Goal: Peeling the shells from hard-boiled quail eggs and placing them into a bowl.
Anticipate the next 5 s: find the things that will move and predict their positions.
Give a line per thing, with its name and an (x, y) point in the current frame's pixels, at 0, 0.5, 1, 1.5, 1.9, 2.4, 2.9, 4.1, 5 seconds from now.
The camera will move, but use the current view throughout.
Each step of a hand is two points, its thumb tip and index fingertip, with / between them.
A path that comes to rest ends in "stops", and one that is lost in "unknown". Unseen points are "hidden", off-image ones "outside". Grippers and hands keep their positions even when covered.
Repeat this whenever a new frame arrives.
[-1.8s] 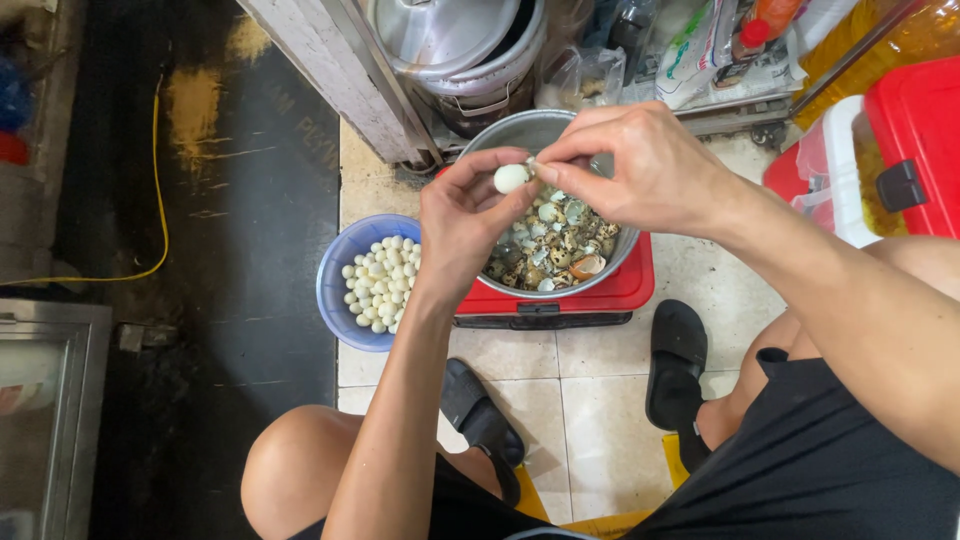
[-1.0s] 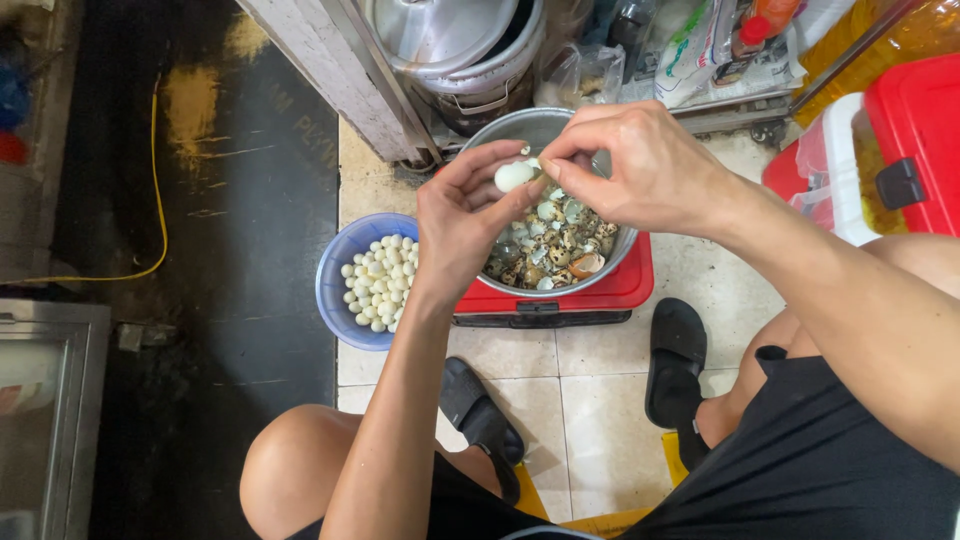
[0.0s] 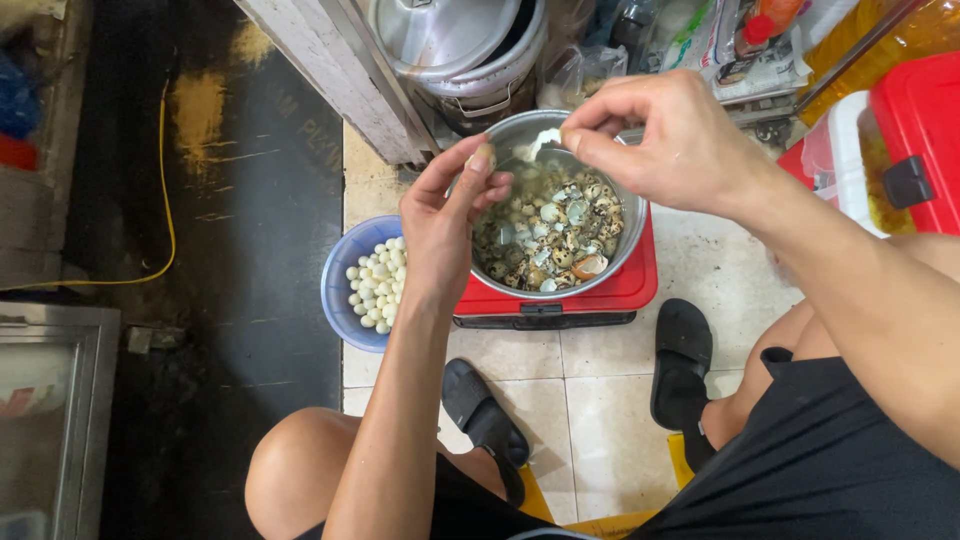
quail egg: (483, 162) (516, 182) (524, 184) (516, 185) (516, 187) (474, 192) (440, 196) hidden hidden
quail egg: hidden hidden hidden hidden hidden hidden hidden (575, 157) (547, 182)
left hand: (480, 160)/(485, 136) (502, 163)/(521, 158) (508, 164)/(529, 169) (492, 160)/(526, 162) (501, 162)/(531, 169) (518, 215)/(516, 226) (460, 191)/(442, 179) (555, 148)/(577, 146) (529, 157)/(540, 184)
right hand: (575, 140)/(569, 131) (549, 190)/(544, 175) (550, 181)/(550, 173) (552, 180)/(547, 167) (565, 175)/(559, 163) (561, 196)/(549, 183) (557, 198)/(547, 191) (584, 171)/(581, 145) (580, 184)/(565, 167)

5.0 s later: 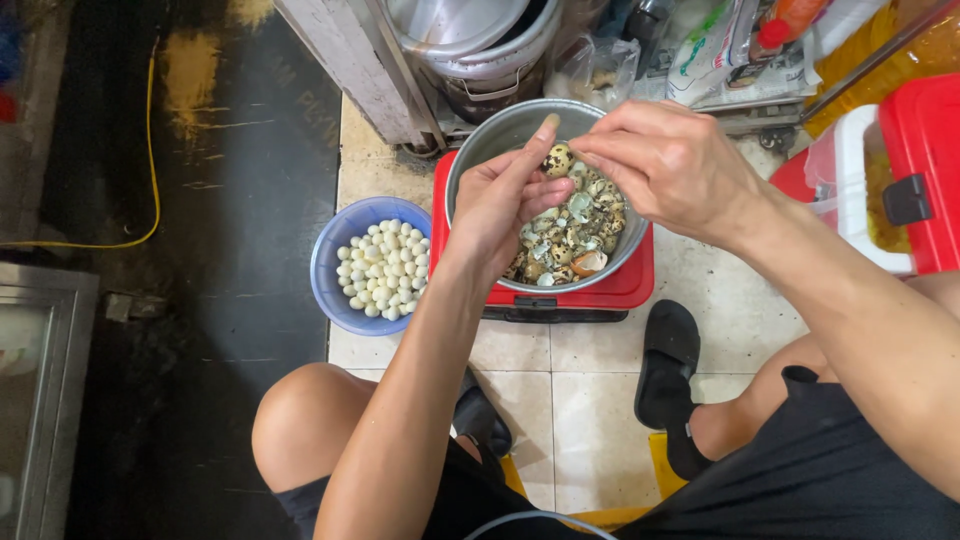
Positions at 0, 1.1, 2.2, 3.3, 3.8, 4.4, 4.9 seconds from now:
quail egg: (558, 159) (561, 159) (554, 155) (544, 161) (550, 171) (538, 161) (541, 164)
left hand: (541, 134)/(549, 164) (541, 153)/(552, 138) (536, 157)/(544, 139) (563, 175)/(551, 143) (569, 183)/(559, 152) (556, 175)/(541, 141) (560, 174)/(551, 142)
right hand: (592, 162)/(579, 143) (592, 164)/(582, 147) (587, 167)/(575, 150) (576, 162)/(570, 148) (582, 175)/(573, 167) (591, 154)/(591, 147) (568, 171)/(564, 152)

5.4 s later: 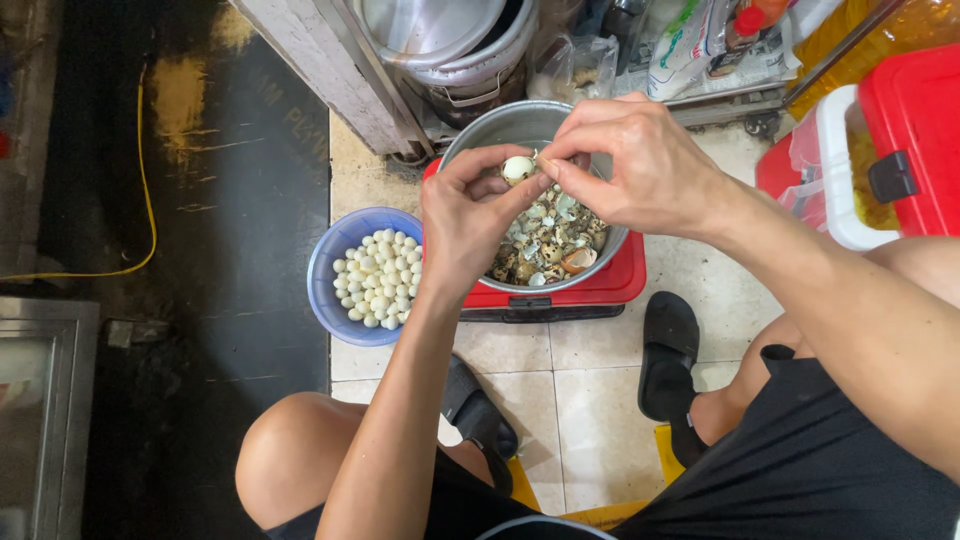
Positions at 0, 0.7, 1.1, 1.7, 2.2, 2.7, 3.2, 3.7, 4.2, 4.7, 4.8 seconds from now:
quail egg: (519, 170) (520, 171) (519, 164) (499, 149) (511, 164) (513, 163) (509, 165) (514, 171) (490, 156) (481, 163) (474, 159)
left hand: (542, 180)/(524, 152) (540, 179)/(527, 152) (538, 182)/(519, 129) (509, 166)/(502, 117) (529, 172)/(521, 141) (531, 177)/(522, 139) (528, 176)/(519, 139) (535, 181)/(525, 150) (507, 164)/(497, 133) (493, 172)/(489, 139) (477, 165)/(480, 135)
right hand: (556, 168)/(551, 162) (553, 171)/(549, 160) (564, 152)/(557, 143) (576, 143)/(580, 135) (543, 172)/(538, 151) (559, 157)/(553, 145) (550, 162)/(549, 146) (547, 180)/(546, 168) (566, 147)/(565, 142) (609, 96)/(586, 89) (617, 86)/(599, 76)

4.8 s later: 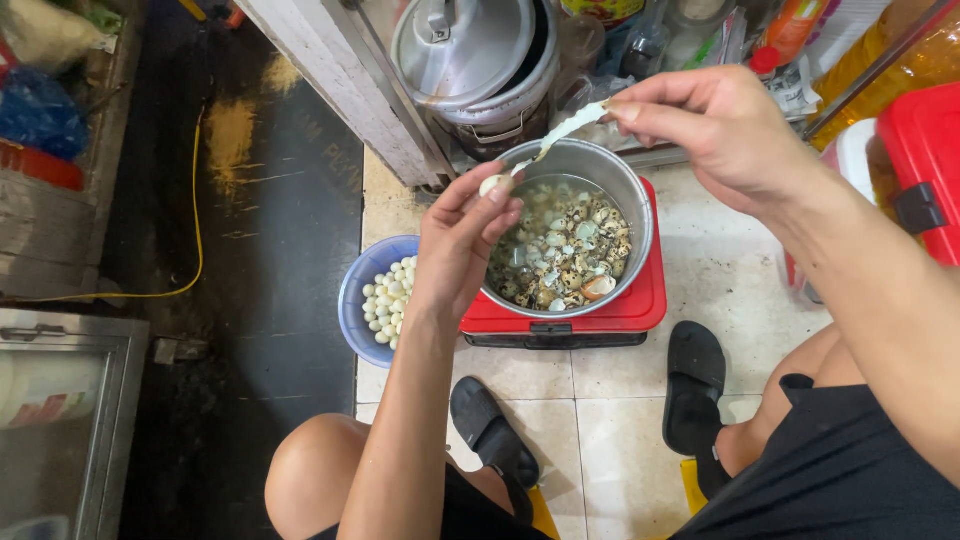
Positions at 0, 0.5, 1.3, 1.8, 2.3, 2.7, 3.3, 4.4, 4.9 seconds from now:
quail egg: (495, 187) (509, 195) (529, 194) (515, 198) (537, 229) hidden hidden hidden hidden
left hand: (498, 193)/(501, 165) (492, 188)/(505, 172) (525, 195)/(528, 179) (493, 182)/(523, 173) (546, 233)/(540, 215) (711, 315)/(708, 310) (737, 324)/(736, 332) (537, 226)/(550, 235) (521, 219)/(536, 208)
right hand: (628, 119)/(610, 110) (569, 183)/(570, 170) (555, 200)/(551, 186) (561, 184)/(557, 171) (583, 217)/(568, 201) (762, 330)/(743, 321) (843, 385)/(837, 373) (554, 252)/(550, 225) (549, 238)/(542, 207)

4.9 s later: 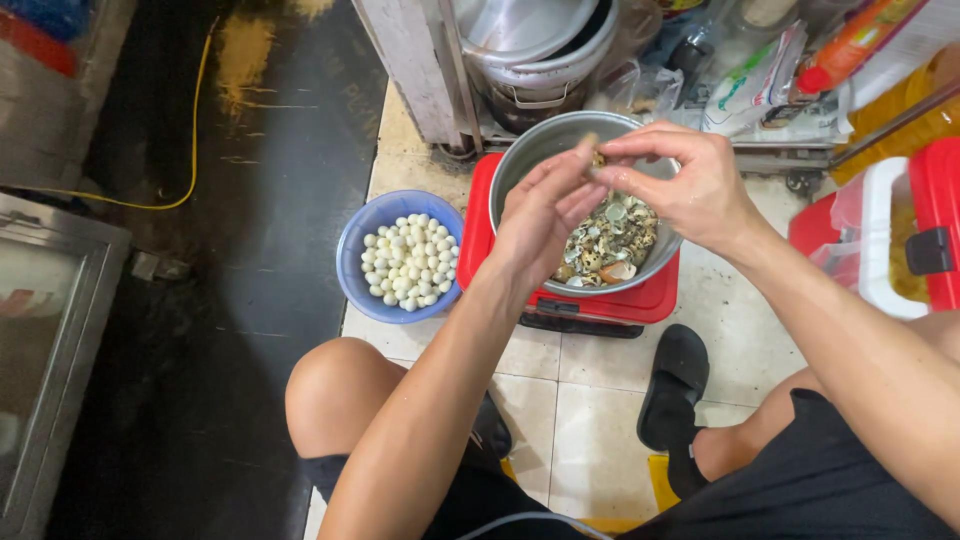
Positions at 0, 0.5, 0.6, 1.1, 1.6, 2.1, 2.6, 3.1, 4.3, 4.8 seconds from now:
quail egg: (594, 159) (598, 165) (599, 166) (578, 171) (583, 168) (592, 174) (584, 174) (588, 176) stops
left hand: (573, 158)/(586, 153) (578, 150)/(597, 145) (581, 150)/(597, 153) (562, 145)/(583, 154) (565, 152)/(583, 148) (574, 152)/(587, 161) (567, 149)/(571, 171) (572, 159)/(584, 165) (578, 172)/(583, 146) (576, 166)/(583, 153)
right hand: (606, 177)/(605, 144) (620, 162)/(618, 152) (623, 156)/(621, 151) (624, 159)/(615, 131) (616, 173)/(608, 149) (611, 166)/(612, 153) (616, 181)/(609, 166) (629, 170)/(623, 158) (636, 166)/(633, 155) (623, 181)/(616, 169)

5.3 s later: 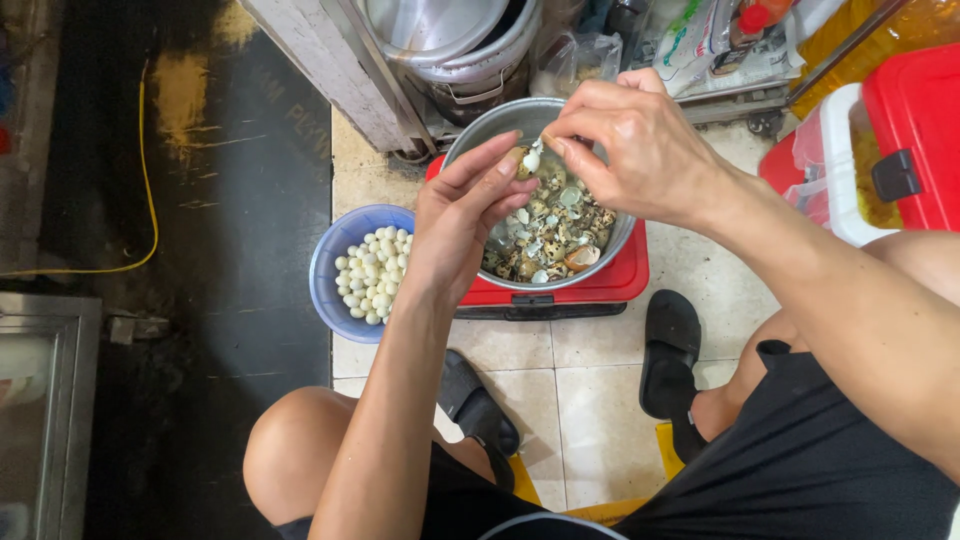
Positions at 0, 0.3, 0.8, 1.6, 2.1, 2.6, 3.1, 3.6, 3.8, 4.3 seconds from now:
quail egg: (526, 162) (518, 164) (509, 168) (506, 167) (519, 178) (515, 177) (519, 182) (511, 171) (500, 175) (503, 166)
left hand: (504, 165)/(513, 139) (515, 174)/(525, 144) (530, 175)/(511, 144) (531, 180)/(514, 145) (537, 180)/(522, 161) (538, 181)/(522, 152) (544, 186)/(525, 163) (534, 188)/(513, 149) (536, 185)/(510, 154) (527, 176)/(510, 134)
right hand: (559, 151)/(554, 143) (555, 157)/(553, 147) (537, 174)/(535, 157) (555, 156)/(553, 145) (548, 177)/(546, 169) (543, 185)/(540, 170) (554, 186)/(546, 177) (562, 157)/(561, 153) (558, 164)/(556, 157) (548, 168)/(546, 153)

